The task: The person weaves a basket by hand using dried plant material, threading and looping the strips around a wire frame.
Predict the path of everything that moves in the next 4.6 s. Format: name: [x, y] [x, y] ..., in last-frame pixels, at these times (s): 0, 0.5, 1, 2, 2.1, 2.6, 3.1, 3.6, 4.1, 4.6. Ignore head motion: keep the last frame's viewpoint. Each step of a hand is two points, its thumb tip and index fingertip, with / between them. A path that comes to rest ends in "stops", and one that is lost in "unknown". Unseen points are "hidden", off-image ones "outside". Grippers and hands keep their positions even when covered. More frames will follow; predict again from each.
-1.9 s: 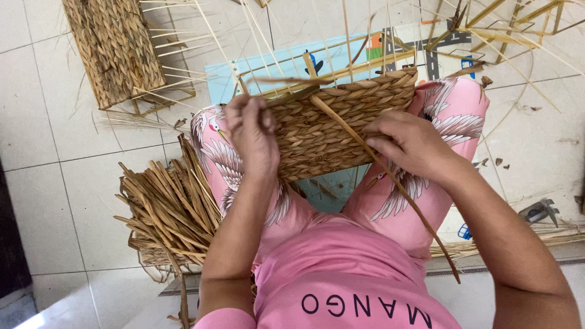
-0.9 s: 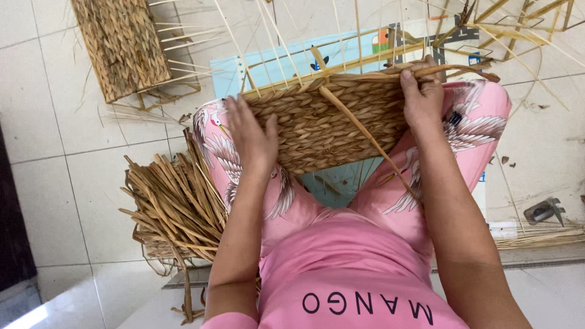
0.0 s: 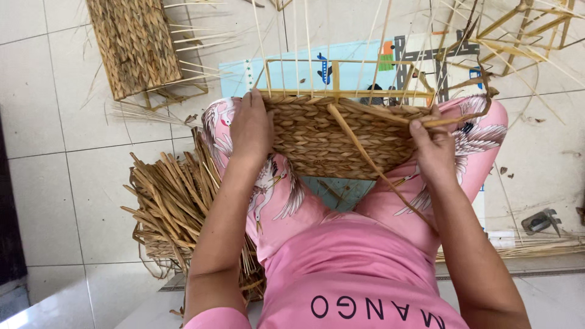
long dried plant strip: [375, 166] [373, 161] [459, 86] [466, 98] [463, 99] [476, 95] [474, 105] [494, 109] [480, 108] [437, 142]
long dried plant strip: [430, 122] [429, 117] [459, 116] [377, 124] [375, 119] [357, 229] [408, 184] [448, 105] [407, 80] [452, 105]
left hand: [270, 113]/[253, 88] [347, 104]/[356, 97] [349, 107]/[347, 100] [348, 100]/[353, 92] [352, 106]/[358, 98] [352, 106]/[359, 101] [351, 111]/[359, 101] [366, 103]/[361, 97] [362, 104]/[362, 103] [364, 95]/[363, 91]
right hand: [414, 122]/[410, 120] [381, 184]/[378, 173] [368, 100]/[361, 83] [400, 120]/[408, 114] [381, 145]/[391, 123] [390, 96]/[382, 95] [379, 103]/[376, 80] [453, 106]/[478, 74] [394, 112]/[394, 99] [514, 113]/[528, 108]

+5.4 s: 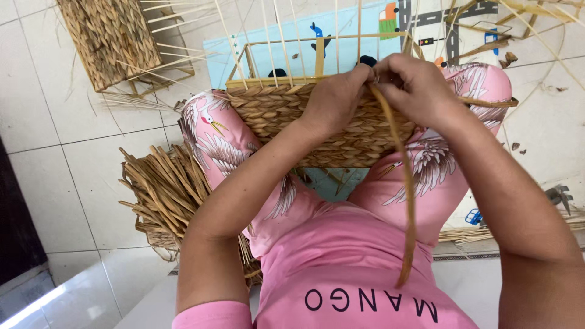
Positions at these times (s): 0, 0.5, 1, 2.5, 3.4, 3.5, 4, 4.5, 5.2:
woven basket on wire frame: [322, 115] [309, 107] [357, 86] [302, 107] [302, 107] [302, 107] [314, 113] stops
long dried plant strip: [407, 174] [387, 95] [418, 77] hidden [370, 115] [370, 115] [402, 109] [388, 103] [459, 79]
long dried plant strip: [480, 102] [478, 76] hidden hidden [430, 100] [430, 100] [499, 107] [488, 88] [494, 81]
thick dried plant strip: hidden hidden hidden [232, 167] [422, 134] [433, 137] [387, 87] [480, 111] [473, 109]
left hand: [365, 83]/[366, 76] [361, 81]/[363, 78] [261, 80]/[261, 66] [225, 179]/[226, 169] [334, 118]/[332, 116] [365, 116]/[365, 115] [358, 91]/[359, 87] [363, 77]/[361, 66] [377, 82]/[371, 78]
right hand: [384, 84]/[383, 67] [404, 83]/[411, 70] [442, 89]/[448, 91] [316, 155]/[314, 149] [400, 129]/[402, 109] [399, 128]/[400, 109] [389, 91]/[398, 82] [384, 98]/[389, 91] [388, 96]/[386, 92]

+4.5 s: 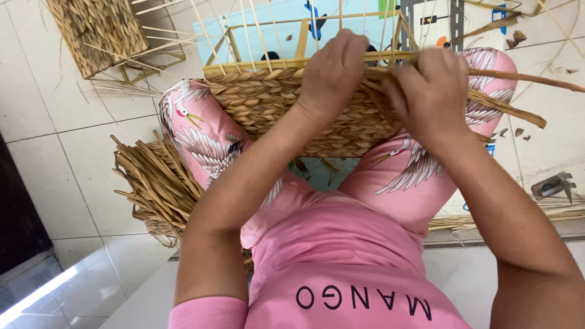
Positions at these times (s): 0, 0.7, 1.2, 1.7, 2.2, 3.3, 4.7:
long dried plant strip: [384, 91] [462, 64] [478, 111] [400, 97] [431, 102] [476, 61] [533, 107]
long dried plant strip: [494, 74] [502, 66] [420, 82] [495, 114] [437, 81] [413, 84] [426, 61]
thick dried plant strip: [484, 99] [478, 97] [494, 117] [505, 117] [443, 93] [511, 140] [529, 121]
left hand: [361, 62]/[359, 49] [376, 67]/[369, 63] [383, 63]/[379, 54] [381, 64]/[377, 65] [384, 58]/[380, 55] [382, 67]/[383, 59] [404, 74]/[404, 64]
right hand: [383, 84]/[387, 77] [386, 82]/[384, 78] [425, 75]/[398, 82] [416, 70]/[417, 62] [457, 97]/[466, 90] [439, 55]/[420, 70] [423, 62]/[443, 59]

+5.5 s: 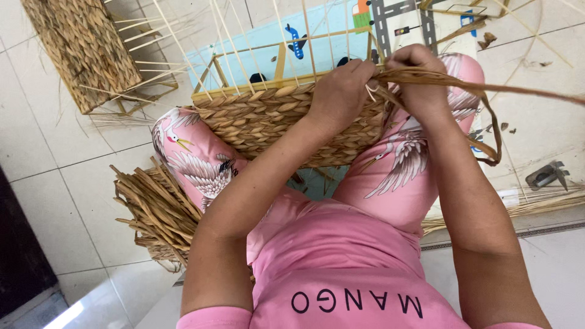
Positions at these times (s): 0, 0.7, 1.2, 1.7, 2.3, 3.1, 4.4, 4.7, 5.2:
long dried plant strip: [393, 99] [387, 99] [374, 126] [365, 134] hidden hidden hidden [321, 133] [321, 133]
long dried plant strip: [494, 88] [419, 96] [435, 123] [463, 96] [487, 82] [412, 59] [504, 93] [348, 122] [351, 117]
thick dried plant strip: [475, 101] [459, 141] [419, 115] [419, 115] [419, 115] [419, 115] [419, 115] [419, 115] [494, 89]
left hand: [369, 80]/[369, 73] [377, 75]/[382, 69] [360, 69]/[365, 55] [367, 69]/[370, 67] [370, 72]/[370, 64] [367, 77]/[372, 63] [377, 69]/[377, 60] [377, 78]/[376, 67] [366, 80]/[375, 64]
right hand: [391, 61]/[395, 61] [393, 81]/[393, 75] [376, 83]/[374, 74] [392, 74]/[392, 65] [393, 65]/[389, 54] [440, 43]/[429, 29] [432, 84]/[411, 94] [348, 133]/[345, 115] [395, 74]/[394, 69]

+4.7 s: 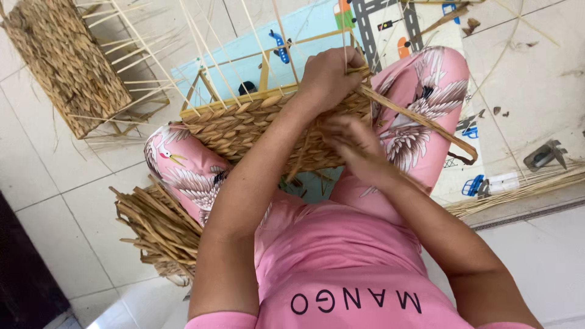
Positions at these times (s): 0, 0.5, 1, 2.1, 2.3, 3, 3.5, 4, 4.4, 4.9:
woven basket on wire frame: [279, 121] [282, 123] [284, 123] [282, 127] [284, 127] [293, 132] [272, 114] [281, 122] stops
long dried plant strip: [334, 128] [336, 123] [339, 118] [339, 118] [339, 118] [347, 118] [365, 119] [298, 184] [268, 141] [284, 142]
thick dried plant strip: [425, 121] [474, 84] [422, 132] [420, 141] [421, 141] [421, 145] [423, 145] [427, 144] [425, 114] [430, 124]
left hand: [362, 81]/[360, 70] [351, 83]/[359, 68] [331, 70]/[349, 51] [318, 98]/[313, 92] [319, 102]/[317, 86] [342, 70]/[350, 53] [346, 166]/[342, 159] [222, 263]/[236, 237] [186, 203]/[188, 197] [210, 213]/[215, 206]
right hand: [338, 137]/[333, 120] [379, 76]/[377, 71] [373, 64]/[373, 74] [365, 71]/[364, 71] [363, 67]/[364, 62] [362, 63]/[366, 59] [359, 64]/[365, 58] [364, 61]/[369, 60] [367, 65]/[365, 58] [372, 58]/[355, 43]

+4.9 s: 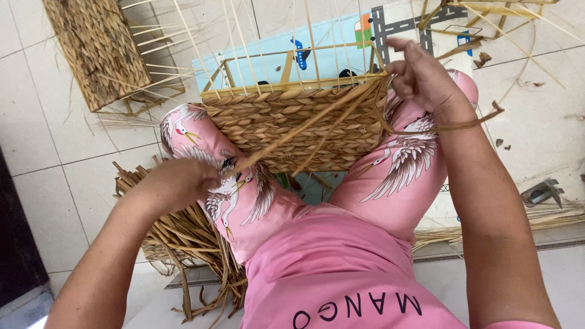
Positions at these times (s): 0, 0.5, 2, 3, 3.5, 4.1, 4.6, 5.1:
long dried plant strip: [297, 131] [314, 138] [364, 100] [366, 95] [366, 136] [351, 53] [311, 101] [331, 104]
thick dried plant strip: [443, 128] [443, 128] [443, 128] [428, 88] [380, 58] [377, 71] [319, 161] [339, 87]
left hand: [211, 192]/[217, 187] [268, 198]/[258, 193] [352, 83]/[356, 74] [357, 111]/[357, 83] [365, 112]/[376, 86] [352, 105]/[350, 101] [271, 128]/[265, 116] [306, 91]/[304, 89]
right hand: [392, 64]/[376, 50] [390, 63]/[372, 61] [377, 71]/[369, 62] [379, 79]/[381, 71] [370, 80]/[373, 73] [370, 79]/[369, 72] [370, 69]/[370, 68] [372, 72]/[374, 67]

